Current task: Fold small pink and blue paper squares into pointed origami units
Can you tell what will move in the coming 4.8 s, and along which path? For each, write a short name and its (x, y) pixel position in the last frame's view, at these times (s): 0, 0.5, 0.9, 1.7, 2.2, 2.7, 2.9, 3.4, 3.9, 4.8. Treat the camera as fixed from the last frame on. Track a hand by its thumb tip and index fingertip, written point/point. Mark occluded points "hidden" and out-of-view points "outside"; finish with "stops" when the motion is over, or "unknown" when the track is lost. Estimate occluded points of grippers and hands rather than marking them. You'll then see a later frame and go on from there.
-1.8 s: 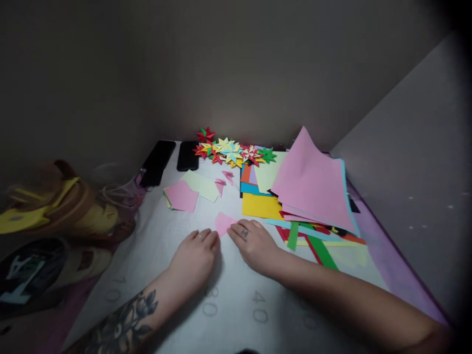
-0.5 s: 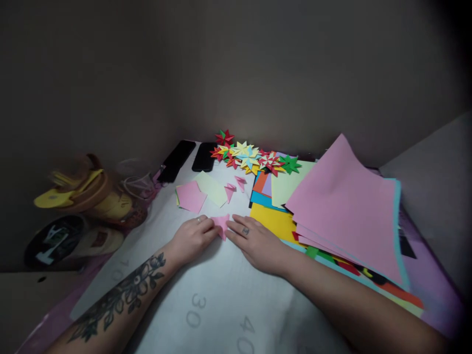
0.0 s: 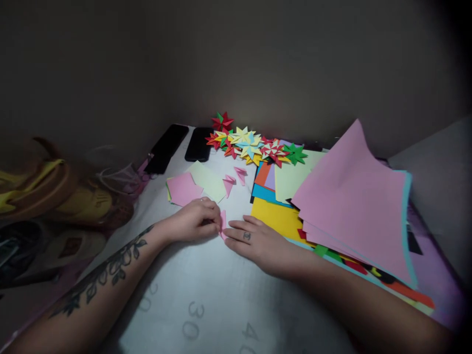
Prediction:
left hand: (220, 227)/(219, 232) (221, 224)/(219, 228) (222, 224)/(218, 228) (222, 222)/(219, 226) (221, 222)/(219, 226) (221, 221)/(218, 226) (221, 222)/(218, 226) (213, 213)/(210, 209) (208, 212)/(213, 207) (237, 230)/(224, 222)
right hand: (242, 246)/(222, 243) (244, 245)/(222, 241) (245, 245)/(222, 243) (244, 246)/(221, 242) (244, 245)/(221, 243) (244, 245)/(223, 245) (245, 245)/(222, 240) (243, 245)/(221, 242) (244, 246)/(221, 242) (245, 231)/(249, 242)

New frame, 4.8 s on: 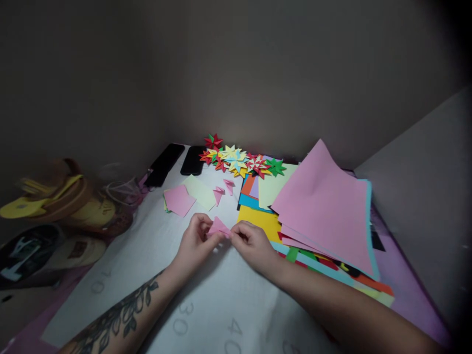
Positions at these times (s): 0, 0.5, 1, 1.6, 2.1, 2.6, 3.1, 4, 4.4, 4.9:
folded pink origami unit: (219, 228) (221, 235) (222, 238) (221, 233) (221, 232) (222, 236) (227, 238) (225, 238) stops
left hand: (223, 232)/(213, 226) (223, 237)/(221, 237) (216, 239)/(220, 241) (224, 236)/(217, 233) (225, 236)/(218, 234) (228, 239)/(227, 241) (222, 234)/(222, 240) (222, 238)/(224, 235) (225, 237)/(224, 234) (230, 241)/(227, 237)
right hand: (231, 234)/(235, 243) (230, 237)/(232, 243) (232, 241)/(231, 244) (234, 233)/(234, 241) (231, 238)/(230, 239) (233, 238)/(231, 235) (234, 234)/(239, 222) (235, 237)/(228, 237) (232, 240)/(229, 235) (233, 235)/(233, 239)

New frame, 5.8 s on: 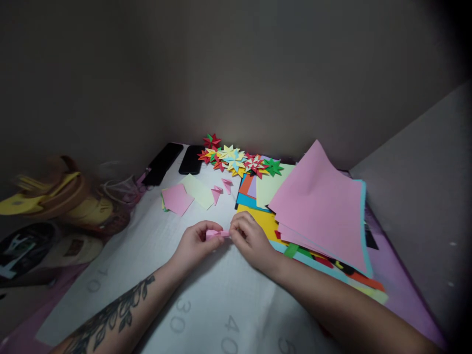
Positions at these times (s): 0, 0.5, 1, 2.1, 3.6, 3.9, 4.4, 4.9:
left hand: (225, 238)/(221, 234) (227, 238)/(223, 235) (223, 238)/(218, 229) (223, 234)/(217, 232) (220, 234)/(215, 220) (223, 238)/(220, 231) (220, 240)/(216, 222) (214, 234)/(208, 225)
right hand: (233, 231)/(233, 236) (230, 234)/(230, 239) (231, 236)/(222, 237) (232, 230)/(232, 234) (224, 236)/(230, 245) (225, 237)/(227, 244) (227, 239)/(229, 245) (230, 229)/(231, 236)

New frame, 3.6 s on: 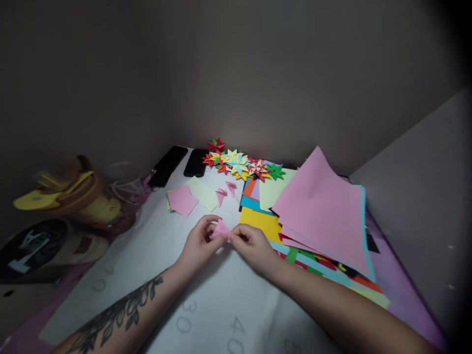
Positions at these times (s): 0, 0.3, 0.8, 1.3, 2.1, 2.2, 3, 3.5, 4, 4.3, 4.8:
folded pink origami unit: (221, 230) (222, 234) (221, 235) (225, 228) (222, 238) (225, 236) (229, 230) (229, 237) (224, 237) (226, 240) (223, 229)
left hand: (226, 234)/(220, 221) (230, 238)/(225, 232) (226, 240)/(222, 223) (220, 234)/(213, 225) (221, 238)/(216, 235) (222, 238)/(221, 236) (223, 239)/(223, 241) (231, 241)/(225, 229) (229, 238)/(223, 235) (224, 235)/(223, 243) (218, 224)/(218, 222)
right hand: (230, 236)/(235, 245) (230, 237)/(233, 244) (233, 240)/(234, 245) (235, 230)/(236, 237) (235, 240)/(225, 242) (234, 241)/(225, 244) (234, 234)/(232, 237) (229, 239)/(236, 236) (231, 234)/(233, 237) (230, 239)/(230, 245) (236, 238)/(234, 229)

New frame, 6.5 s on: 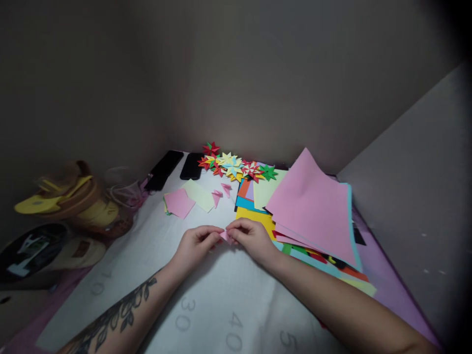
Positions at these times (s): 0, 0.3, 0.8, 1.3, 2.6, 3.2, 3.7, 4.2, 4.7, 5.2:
folded pink origami unit: (225, 235) (225, 239) (228, 244) (227, 242) (226, 238) (224, 236) (218, 229) (226, 237) (226, 236) (225, 244)
left hand: (220, 234)/(225, 234) (223, 237)/(226, 239) (225, 241)/(228, 246) (223, 239)/(225, 244) (223, 234)/(224, 238) (228, 245)/(226, 230) (215, 224)/(214, 233) (224, 236)/(222, 229) (223, 233)/(220, 236) (217, 230)/(214, 236)
right hand: (229, 231)/(226, 231) (229, 234)/(226, 238) (231, 239)/(227, 247) (230, 237)/(228, 241) (230, 236)/(228, 238) (232, 233)/(232, 237) (236, 228)/(237, 233) (229, 233)/(233, 239) (230, 230)/(234, 237) (230, 240)/(232, 245)

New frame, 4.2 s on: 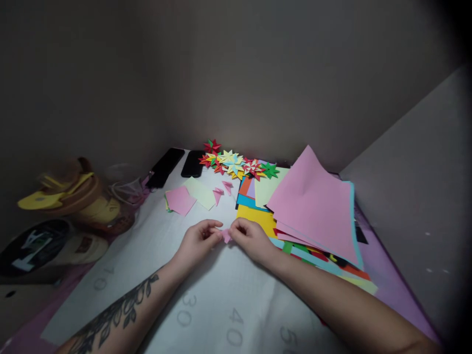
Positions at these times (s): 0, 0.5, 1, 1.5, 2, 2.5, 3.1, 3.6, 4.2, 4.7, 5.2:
folded pink origami unit: (226, 236) (226, 234) (226, 243) (226, 234) (212, 177) stops
small pink paper square: (181, 202) (181, 202) (181, 202) (181, 202) (181, 202) (181, 202) (180, 201) (207, 224) (211, 231) (218, 231) (217, 233)
left hand: (224, 234)/(223, 227) (223, 232)/(221, 235) (217, 229)/(215, 234) (222, 241)/(222, 249) (215, 249)/(217, 253) (205, 240)/(207, 243) (168, 211)/(171, 210) (198, 223)/(197, 211) (207, 231)/(205, 230) (211, 235)/(210, 238) (211, 236)/(205, 243)
right hand: (230, 231)/(233, 238) (231, 228)/(234, 236) (231, 239)/(233, 243) (228, 225)/(231, 231) (217, 176)/(217, 179) (209, 180)/(213, 174) (183, 210)/(186, 192) (210, 231)/(210, 218) (220, 227)/(220, 229) (222, 226)/(225, 228) (221, 227)/(227, 231)

